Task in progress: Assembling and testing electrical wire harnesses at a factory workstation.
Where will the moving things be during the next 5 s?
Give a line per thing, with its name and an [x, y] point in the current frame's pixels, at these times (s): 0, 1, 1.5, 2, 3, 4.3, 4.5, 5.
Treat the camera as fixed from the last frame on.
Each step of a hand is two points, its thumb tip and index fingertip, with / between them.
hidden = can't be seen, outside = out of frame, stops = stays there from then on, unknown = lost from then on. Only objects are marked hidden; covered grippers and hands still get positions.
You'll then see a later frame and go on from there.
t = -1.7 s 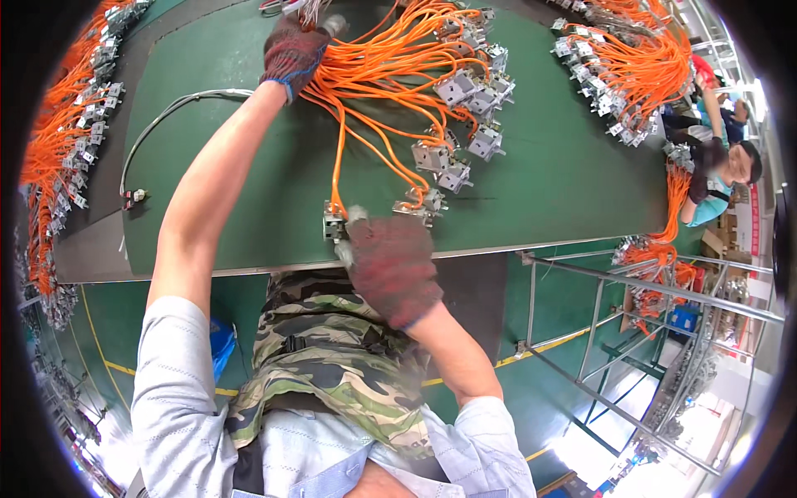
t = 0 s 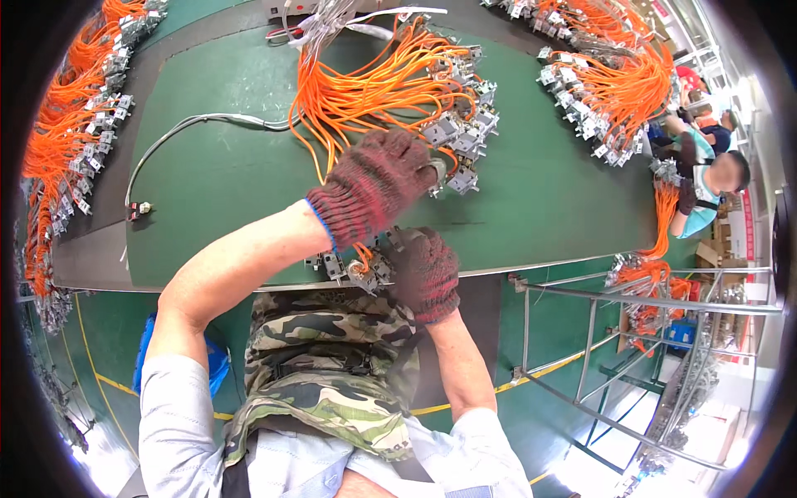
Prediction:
left hand: [402, 193]/[425, 175] [383, 238]/[379, 220] [377, 241]/[386, 217] [377, 232]/[391, 199] [361, 236]/[368, 221] [420, 146]/[422, 143] [435, 153]/[432, 150] [432, 147]/[433, 137]
right hand: [402, 255]/[404, 234] [408, 170]/[421, 139] [421, 187]/[428, 177] [424, 194]/[430, 170] [433, 205]/[461, 147] [411, 244]/[421, 217] [407, 243]/[415, 217] [436, 201]/[440, 181]

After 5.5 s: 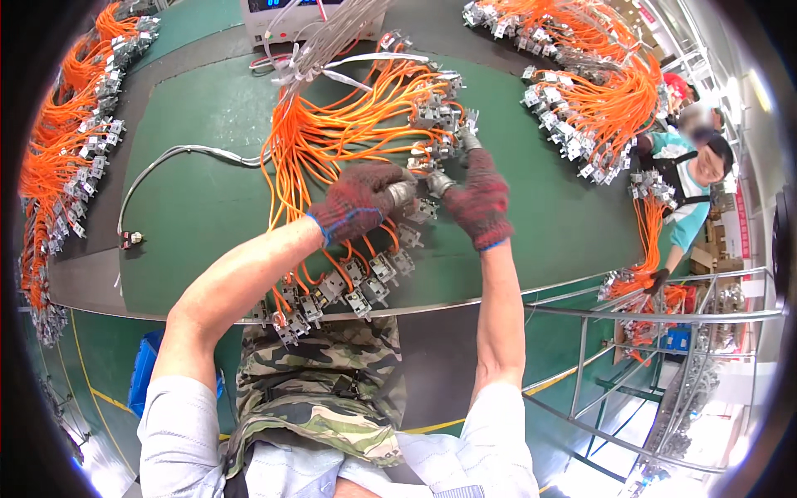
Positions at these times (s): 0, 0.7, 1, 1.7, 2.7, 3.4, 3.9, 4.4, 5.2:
left hand: [410, 199]/[416, 191] [318, 96]/[290, 78] [310, 88]/[303, 78] [308, 95]/[308, 78] [310, 96]/[308, 79] [308, 98]/[307, 82] [310, 101]/[308, 82] [373, 133]/[357, 115] [441, 171]/[437, 160]
right hand: [439, 175]/[467, 137] [406, 202]/[411, 172] [342, 263]/[350, 242] [405, 172]/[420, 111] [401, 243]/[401, 234] [452, 129]/[463, 106] [444, 205]/[455, 193] [453, 132]/[459, 108] [476, 142]/[490, 112]

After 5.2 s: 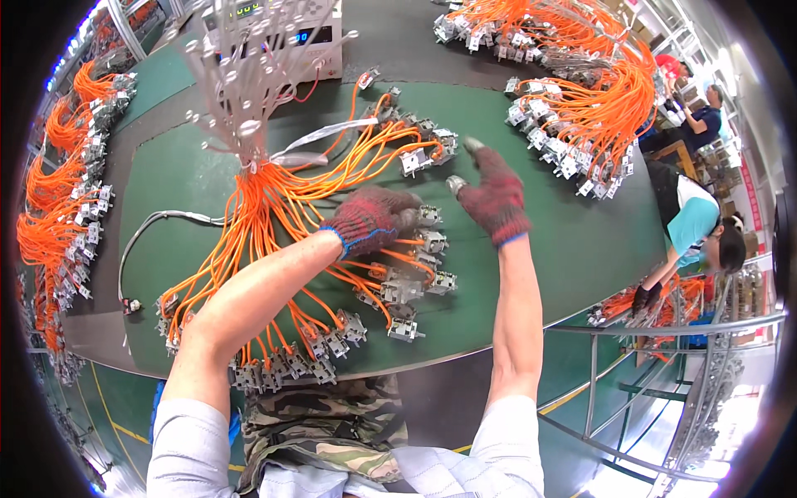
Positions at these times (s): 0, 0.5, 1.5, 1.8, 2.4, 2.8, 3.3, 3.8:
orange wire harness bundle with metal switches: [280, 199] [278, 199] [284, 207] [279, 198] [281, 222] [280, 264] [279, 243] [268, 262]
left hand: [416, 218]/[413, 205] [425, 198]/[417, 189] [422, 219]/[421, 192] [391, 142]/[370, 129] [396, 193]/[398, 179] [374, 247]/[397, 223] [330, 341]/[324, 284] [359, 393]/[341, 357]
right hand: [452, 180]/[465, 142] [447, 178]/[448, 139] [456, 220]/[455, 189] [451, 138]/[470, 108] [414, 151]/[440, 164] [423, 230]/[438, 239] [454, 237]/[472, 209] [359, 352]/[342, 318]

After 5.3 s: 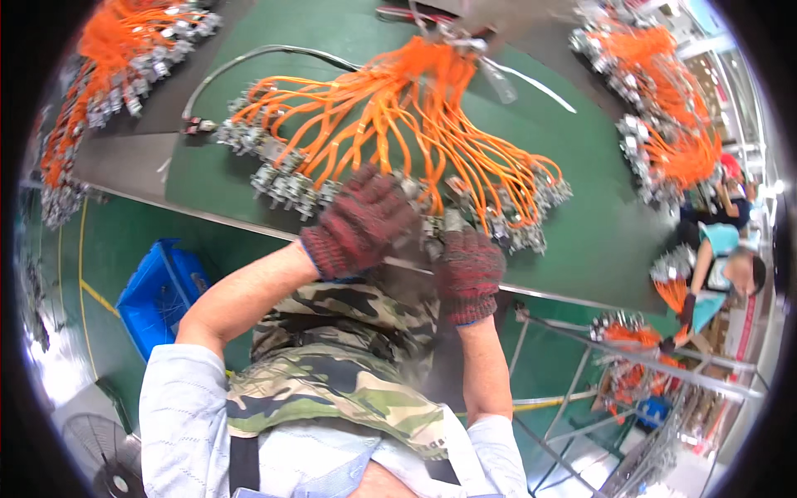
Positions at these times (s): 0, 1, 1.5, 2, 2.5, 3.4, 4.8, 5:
orange wire harness bundle with metal switches: [405, 118] [405, 103] [413, 70] [444, 109] [456, 106] [427, 108] [423, 109] [419, 110]
test plug on gray cable: [199, 126] [96, 83] [487, 193] [487, 224] [509, 230] [574, 189] [566, 186] [566, 185]
left hand: [392, 235]/[416, 206] [105, 75]/[101, 66] [456, 187]/[547, 132] [441, 186]/[482, 182] [491, 206]/[527, 198] [523, 163]/[517, 156] [518, 163]/[514, 157] [515, 165]/[516, 157]
right hand: [443, 248]/[449, 235] [449, 252]/[460, 215] [483, 215]/[527, 174] [480, 262]/[504, 224] [480, 287]/[491, 259] [591, 189]/[590, 184] [569, 190]/[574, 178] [569, 190]/[574, 179]

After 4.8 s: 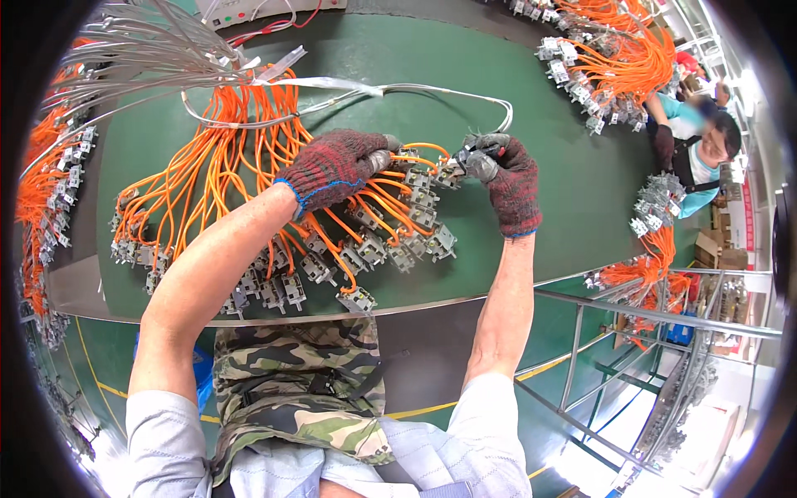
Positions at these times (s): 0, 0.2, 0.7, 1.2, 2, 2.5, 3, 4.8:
test plug on gray cable: [468, 157] [468, 155] [475, 157] [480, 162] [456, 159] [446, 150] [431, 129] [455, 178]
right hand: [474, 160]/[479, 142] [475, 161]/[480, 143] [481, 158]/[485, 143] [488, 160]/[494, 144] [464, 163]/[471, 140] [442, 160]/[446, 136] [436, 136]/[438, 114] [460, 184]/[469, 163]

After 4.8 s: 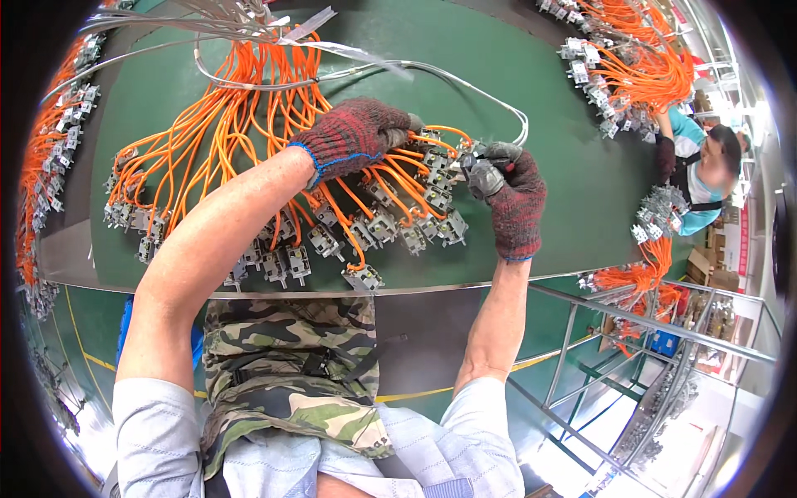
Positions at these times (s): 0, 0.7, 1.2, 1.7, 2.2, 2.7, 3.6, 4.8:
orange wire harness bundle with metal switches: [259, 115] [260, 115] [262, 116] [258, 117] [260, 119] [260, 122] [262, 123] [245, 123]
test plug on gray cable: [473, 162] [472, 160] [464, 178] [487, 222] [472, 225] [470, 222] [454, 228] [430, 189]
left hand: [402, 140]/[413, 128] [402, 137]/[412, 124] [401, 135]/[413, 124] [421, 149]/[422, 116] [422, 163]/[423, 117] [423, 163]/[425, 117] [426, 163]/[428, 116] [361, 171]/[363, 151]
right hand: [478, 168]/[488, 149] [477, 172]/[487, 153] [464, 179]/[472, 163] [495, 223]/[510, 211] [478, 226]/[490, 214] [475, 226]/[487, 215] [454, 232]/[467, 220] [429, 190]/[442, 178]

